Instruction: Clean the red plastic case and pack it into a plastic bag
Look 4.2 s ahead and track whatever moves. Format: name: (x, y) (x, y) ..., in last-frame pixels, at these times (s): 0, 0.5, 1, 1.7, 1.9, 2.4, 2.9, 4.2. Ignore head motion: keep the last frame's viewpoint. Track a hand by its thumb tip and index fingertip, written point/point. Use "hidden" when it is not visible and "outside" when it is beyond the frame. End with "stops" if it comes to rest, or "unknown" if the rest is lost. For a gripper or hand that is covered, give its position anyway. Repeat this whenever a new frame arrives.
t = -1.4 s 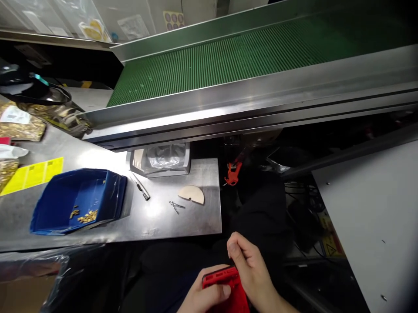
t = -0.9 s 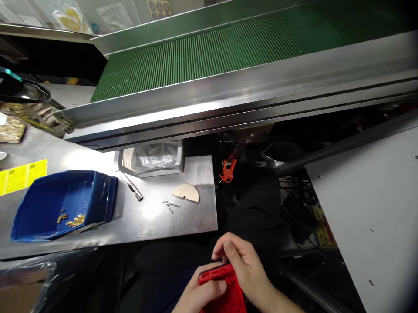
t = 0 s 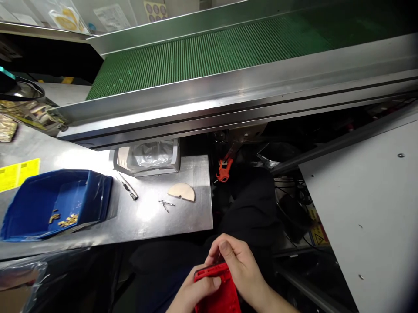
red plastic case: (217, 291) (217, 290) (206, 284) outside outside outside outside outside
small metal nail clipper: (166, 204) (166, 204) (166, 204) (168, 225) (186, 228) (169, 306) (172, 302) (166, 298)
left hand: (219, 280)/(225, 274) (219, 274)/(228, 266) (194, 270)/(213, 248) outside/(173, 274) outside/(179, 269) outside/(186, 265) outside/(188, 263) outside/(195, 282)
right hand: (219, 240)/(210, 258) (222, 237)/(218, 255) (241, 219)/(238, 218) (168, 230)/(168, 228) (183, 230)/(181, 229) (182, 311)/(166, 303) (189, 296)/(172, 301) (189, 293)/(171, 288)

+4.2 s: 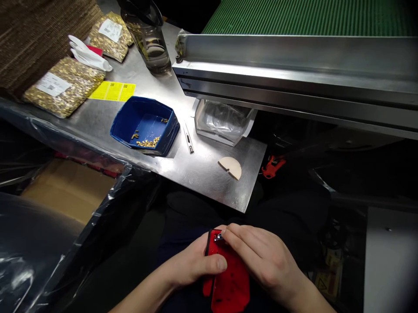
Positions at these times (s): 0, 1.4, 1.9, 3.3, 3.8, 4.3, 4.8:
red plastic case: (227, 271) (229, 259) (229, 265) (241, 246) (241, 244) (231, 250) (228, 244)
small metal nail clipper: (219, 237) (261, 194) (223, 180) (212, 162) stops
left hand: (228, 264)/(241, 240) (220, 253)/(231, 221) (226, 297)/(234, 222) (231, 229)/(245, 220) (227, 219)/(245, 218) (225, 217)/(239, 227) (222, 229)/(231, 217)
right hand: (235, 246)/(225, 233) (258, 198)/(259, 192) (224, 184)/(225, 180) (240, 252)/(237, 260) (239, 246)/(236, 256) (233, 247)/(237, 266) (245, 246)/(224, 247)

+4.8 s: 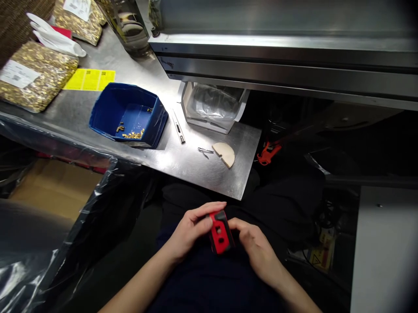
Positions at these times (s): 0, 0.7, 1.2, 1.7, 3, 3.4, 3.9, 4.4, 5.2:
red plastic case: (221, 232) (222, 226) (231, 217) (215, 237) (199, 246) (199, 250) (199, 251) (205, 256) (204, 256)
cream half-round sponge pad: (225, 153) (225, 153) (225, 153) (225, 153) (247, 240) (234, 249) (232, 251) (219, 263) (219, 262)
left hand: (214, 218)/(224, 206) (223, 208)/(230, 202) (235, 256)/(221, 189) (202, 200)/(221, 193) (190, 199)/(208, 216) (197, 206)/(210, 220) (197, 204)/(213, 218) (208, 210)/(219, 225) (210, 214)/(219, 229)
right hand: (237, 233)/(218, 235) (218, 226)/(217, 233) (244, 198)/(234, 205) (230, 217)/(219, 231) (244, 237)/(240, 226) (228, 257)/(229, 256) (232, 260)/(237, 264) (223, 270)/(234, 277) (218, 268)/(229, 272)

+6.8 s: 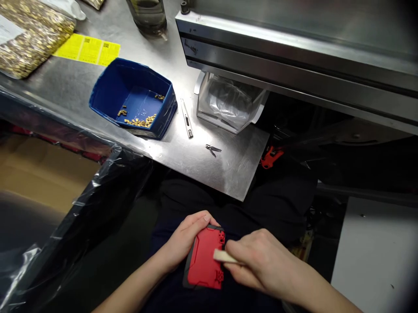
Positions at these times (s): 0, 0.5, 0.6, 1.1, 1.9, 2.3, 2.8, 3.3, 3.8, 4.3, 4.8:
red plastic case: (205, 257) (201, 250) (200, 248) (214, 236) (160, 243) (154, 242) (177, 231) (194, 228) (200, 226) (205, 217) (194, 215)
cream half-round sponge pad: (225, 256) (215, 234) (233, 197) (228, 169) stops
orange air blow gun: (271, 156) (271, 156) (271, 156) (272, 154) (266, 226) (210, 256) (212, 244) (267, 167) (264, 157) (269, 154) (269, 154)
left hand: (211, 211)/(217, 227) (210, 206)/(216, 223) (206, 206)/(213, 218) (228, 253)/(224, 222) (148, 240)/(170, 206) (126, 237)/(147, 213) (169, 247)/(184, 207) (180, 205)/(219, 217) (188, 201)/(229, 209) (189, 199)/(221, 206) (181, 203)/(204, 195)
right hand: (222, 261)/(233, 265) (217, 245)/(229, 243) (225, 203)/(234, 207) (279, 158)/(273, 152) (265, 202)/(263, 197) (231, 272)/(228, 253) (235, 250)/(237, 248) (278, 163)/(265, 158) (277, 159)/(270, 151) (232, 237)/(228, 223) (202, 246)/(198, 237)

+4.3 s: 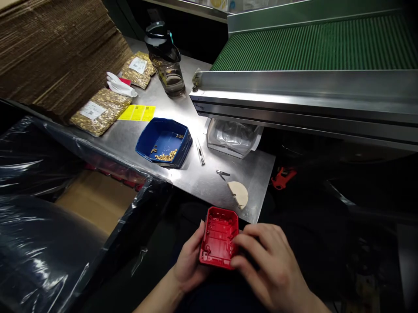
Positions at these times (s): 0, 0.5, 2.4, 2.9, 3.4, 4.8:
red plastic case: (219, 238) (210, 235) (211, 196) stops
small clear plastic bag: hidden hidden (233, 140) (247, 153) (264, 201) (246, 200)
left hand: (205, 220)/(232, 227) (198, 223)/(217, 216) (234, 133)/(229, 144) (242, 142)/(240, 137) unknown
right hand: (238, 254)/(235, 242) (215, 264)/(212, 254) (233, 144)/(236, 144) (244, 167)/(247, 179) (262, 207)/(258, 208) (250, 205)/(255, 211)

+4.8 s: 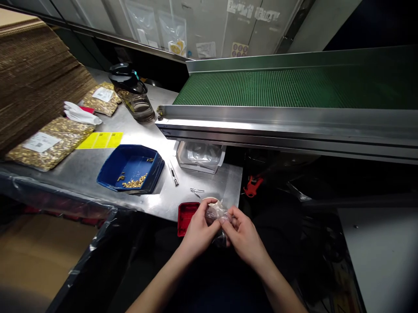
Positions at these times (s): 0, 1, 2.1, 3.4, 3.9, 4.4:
red plastic case: (187, 218) (189, 222) (214, 246) (217, 246) (204, 263) (189, 277)
small clear plastic bag: (218, 217) (181, 288) (201, 233) (207, 236) (196, 259) (183, 279)
left hand: (217, 218)/(216, 201) (170, 282)/(168, 290) (190, 256)/(191, 267) (216, 260)/(222, 263) (199, 273)/(189, 302) unknown
right hand: (222, 222)/(227, 227) (189, 238)/(185, 235) (224, 258)/(225, 251) (223, 256)/(221, 253) (207, 280)/(203, 277) (197, 304)/(197, 300)

